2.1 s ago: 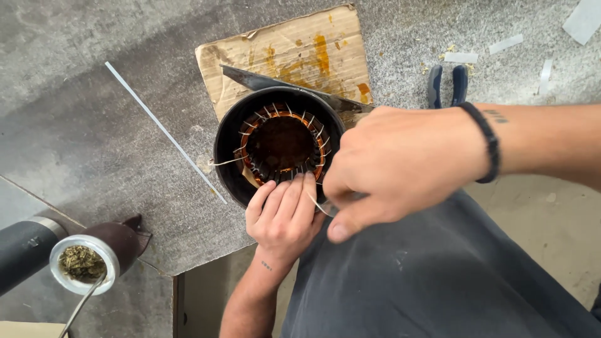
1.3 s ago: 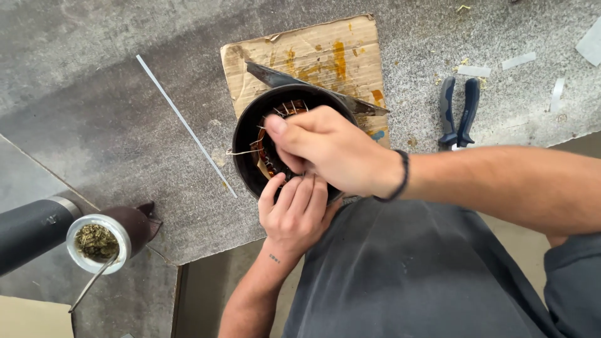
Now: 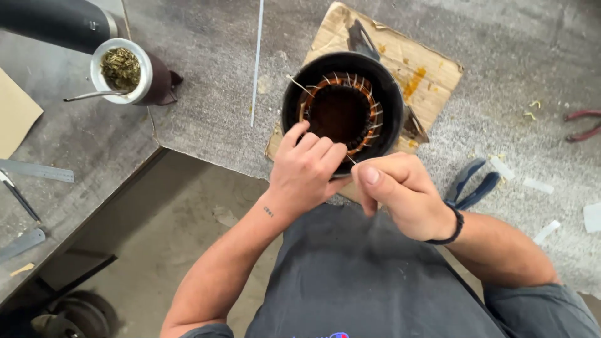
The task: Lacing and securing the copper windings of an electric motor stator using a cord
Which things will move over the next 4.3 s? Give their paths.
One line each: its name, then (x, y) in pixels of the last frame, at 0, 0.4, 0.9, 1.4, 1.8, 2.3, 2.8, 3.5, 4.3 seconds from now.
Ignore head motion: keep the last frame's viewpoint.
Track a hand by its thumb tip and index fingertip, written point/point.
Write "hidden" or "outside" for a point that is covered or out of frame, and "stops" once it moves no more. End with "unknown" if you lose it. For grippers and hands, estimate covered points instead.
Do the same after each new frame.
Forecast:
motor stator in dark metal housing: (343, 113) (345, 109) (345, 109) (344, 99) (341, 95) (339, 96) (347, 97) (344, 104) (343, 107)
white lacing cord: (352, 160) (372, 154) (394, 134) (410, 92) (395, 86) (400, 106) (407, 121) (393, 170) (373, 207)
left hand: (360, 170)/(336, 152) (356, 147)/(348, 164) (364, 148)/(340, 154) (382, 111)/(345, 126) (370, 106)/(336, 125) (375, 126)/(346, 143) (387, 128)/(362, 144) (333, 140)/(334, 142) (339, 176)/(336, 152)
right hand: (362, 167)/(369, 214) (376, 154)/(360, 181) (364, 97)/(356, 44) (363, 89)/(353, 48) (368, 87)/(357, 39) (365, 89)/(354, 46) (358, 131)/(346, 112) (356, 150)/(360, 158) (349, 145)/(358, 139)

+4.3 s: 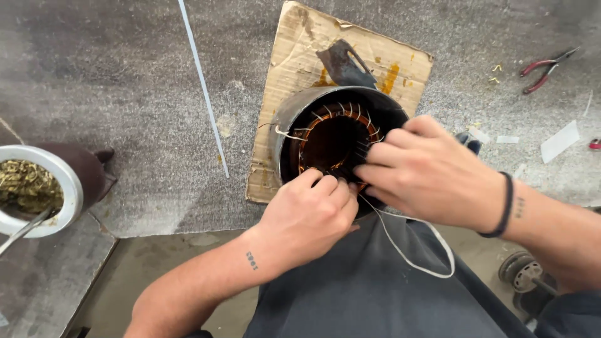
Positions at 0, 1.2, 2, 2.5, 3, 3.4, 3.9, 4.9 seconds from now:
motor stator in dark metal housing: (340, 146) (345, 152) (357, 153) (373, 157) (379, 170) (376, 182) (408, 195) (344, 152)
white lacing cord: (418, 253) (376, 203) (380, 214) (369, 161) (430, 228) (420, 241) (424, 241) (406, 207)
left hand: (359, 219)/(347, 195) (357, 220)/(349, 191) (361, 219)/(355, 190) (390, 206)/(354, 211) (377, 204)/(357, 208) (368, 220)/(354, 203) (386, 227)/(363, 232) (378, 183)/(349, 200)
right hand: (362, 187)/(368, 177) (389, 221)/(401, 217) (401, 245)/(397, 238) (383, 155)/(355, 165) (440, 227)/(432, 253) (452, 256)/(444, 272) (488, 276)/(445, 264) (338, 148)/(310, 113)

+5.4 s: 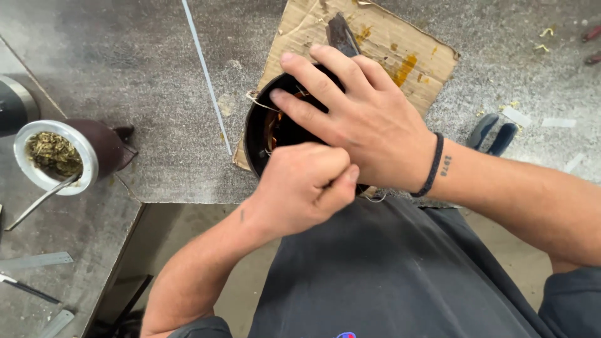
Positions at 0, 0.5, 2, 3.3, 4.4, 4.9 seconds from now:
motor stator in dark metal housing: (312, 130) (307, 124) (303, 122) (314, 122) (317, 129) (326, 126)
white lacing cord: (374, 197) (362, 201) (350, 213) (364, 163) (361, 197) (342, 191)
left hand: (354, 168)/(324, 184) (360, 205)/(342, 204) (321, 173)/(319, 185) (331, 169)/(310, 186) (332, 172)/(314, 181) (328, 175)/(325, 161)
right hand: (316, 128)/(280, 96) (336, 190)/(342, 168) (346, 159)/(363, 165) (342, 172)/(345, 178) (394, 229)/(358, 229) (364, 189)/(336, 200)

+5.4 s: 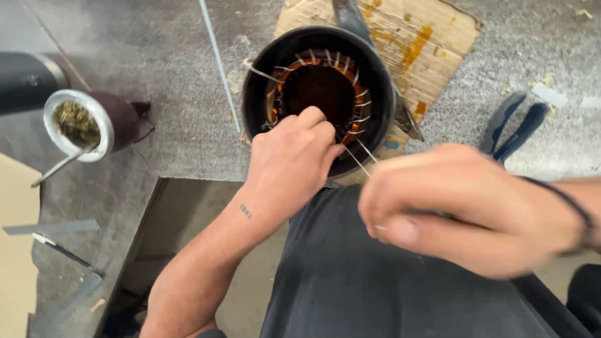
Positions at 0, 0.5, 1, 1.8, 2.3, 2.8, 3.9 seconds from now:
motor stator in dark metal housing: (319, 101) (321, 100) (321, 91) (322, 92) (324, 94) (326, 85) (325, 91)
white lacing cord: (362, 160) (361, 163) (324, 167) (336, 182) (339, 170) (354, 141) (372, 150)
left hand: (342, 147)/(320, 151) (341, 142)/(326, 152) (344, 136)/(329, 150) (348, 142)/(329, 143) (336, 145)/(330, 149) (363, 185)/(346, 123) (361, 179)/(346, 136)
right hand: (392, 223)/(385, 237) (381, 202)/(438, 201) (372, 109)/(366, 158) (349, 188)/(412, 211) (369, 194)/(424, 206) (385, 205)/(434, 198) (416, 235)/(443, 233)

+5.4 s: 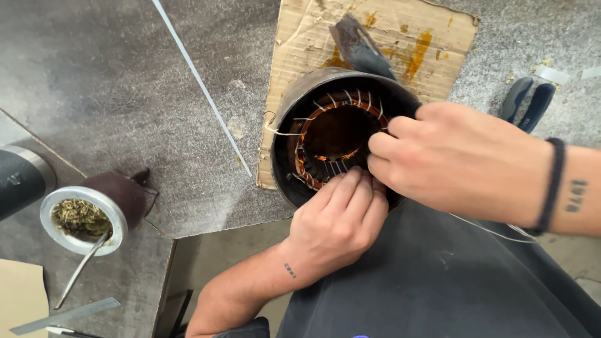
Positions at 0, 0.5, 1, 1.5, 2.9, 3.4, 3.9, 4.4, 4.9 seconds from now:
motor stator in dark metal housing: (346, 141) (350, 145) (350, 147) (352, 147) (345, 162) (340, 141) (342, 147) (334, 152) (334, 152)
white lacing cord: (488, 231) (379, 178) (378, 185) (408, 202) (322, 138) (400, 204) (479, 271) (480, 286) (433, 163)
left hand: (378, 199)/(376, 190) (379, 197)/(376, 184) (386, 198)/(375, 192) (387, 201)/(381, 182) (399, 205)/(382, 193) (385, 191)/(372, 164) (382, 219)/(365, 188) (412, 225)/(397, 219) (399, 210)/(357, 228)
right hand: (399, 165)/(410, 176) (423, 221)/(431, 210) (392, 204)/(414, 197) (435, 240)/(480, 227) (323, 159)/(347, 175) (494, 280)/(453, 303) outside outside (358, 110)/(333, 89)

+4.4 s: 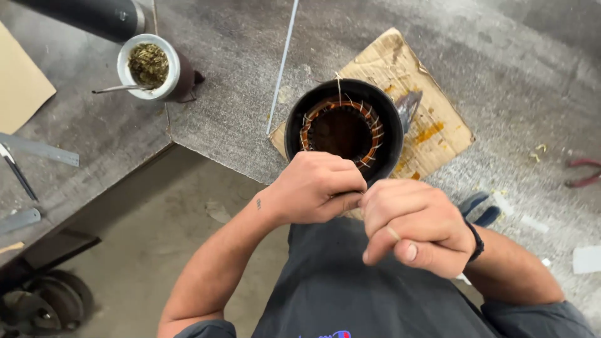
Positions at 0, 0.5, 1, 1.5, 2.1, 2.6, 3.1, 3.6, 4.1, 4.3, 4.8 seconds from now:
motor stator in dark metal housing: (344, 133) (344, 133) (335, 124) (335, 126) (338, 130) (345, 132) stops
white lacing cord: (390, 230) (403, 151) (411, 141) (405, 141) (396, 141) (396, 217) (391, 222) (367, 230) (389, 228) stops
left hand: (366, 196)/(357, 193) (366, 172)/(332, 173) (381, 165)/(350, 174) (374, 163)/(346, 171) (364, 161)/(332, 172) (376, 204)/(351, 199) (333, 174)/(332, 168) (332, 164)/(330, 171) (328, 166)/(327, 171) (322, 171)/(324, 175) (322, 169)/(329, 169)
right hand: (401, 249)/(369, 261) (380, 95)/(376, 73) (355, 101)/(338, 74) (349, 107)/(333, 76) (347, 121)/(339, 78) (350, 160)/(351, 171) (346, 201)/(354, 199) (346, 210)/(359, 212) (349, 165)/(362, 167) (354, 168)/(368, 176) (354, 173)/(364, 176)

